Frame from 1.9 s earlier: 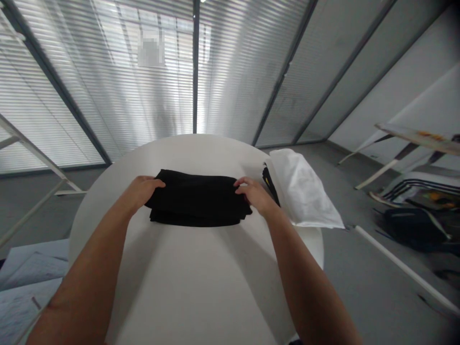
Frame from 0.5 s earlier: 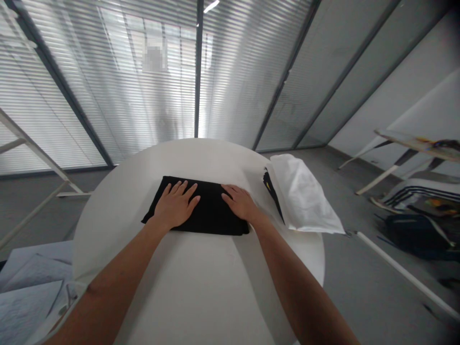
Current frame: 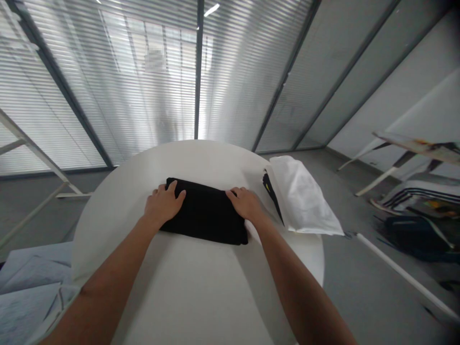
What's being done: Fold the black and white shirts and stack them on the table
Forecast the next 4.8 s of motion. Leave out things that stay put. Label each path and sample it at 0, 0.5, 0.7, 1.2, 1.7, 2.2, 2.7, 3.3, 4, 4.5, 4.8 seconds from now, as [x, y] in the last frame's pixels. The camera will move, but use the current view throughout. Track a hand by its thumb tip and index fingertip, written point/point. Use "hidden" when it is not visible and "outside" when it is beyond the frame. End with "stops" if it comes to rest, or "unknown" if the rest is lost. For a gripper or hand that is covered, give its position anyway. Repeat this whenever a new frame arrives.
black shirt: [203, 211] [204, 213] [203, 214] [207, 232] [207, 235] [204, 234] [224, 220] [349, 171] [316, 175] [310, 187] [319, 190]
left hand: [184, 191]/[175, 181] [182, 190]/[183, 181] [182, 190]/[184, 182] [185, 191]/[190, 186] [182, 190]/[189, 185] [165, 181]/[168, 178] [160, 188]/[159, 184] [158, 188]/[158, 183] [159, 188]/[159, 183] [160, 188]/[159, 183] [168, 195]/[166, 187]
right hand: [228, 193]/[230, 193] [234, 192]/[232, 185] [225, 197]/[225, 189] [223, 206]/[221, 213] [222, 213]/[214, 209] [221, 218]/[213, 210] [243, 200]/[234, 189] [375, 168]/[363, 165] [338, 174]/[325, 177] [332, 187]/[338, 183] [274, 186]/[271, 174]

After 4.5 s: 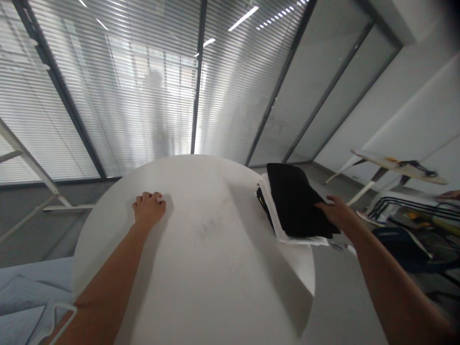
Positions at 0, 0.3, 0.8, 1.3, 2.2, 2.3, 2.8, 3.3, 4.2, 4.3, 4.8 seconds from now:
left hand: [161, 201]/[160, 196] [169, 208]/[167, 200] [188, 231]/[186, 213] stops
right hand: [316, 200]/[321, 196] [266, 200]/[264, 189] [210, 229]/[212, 211] stops

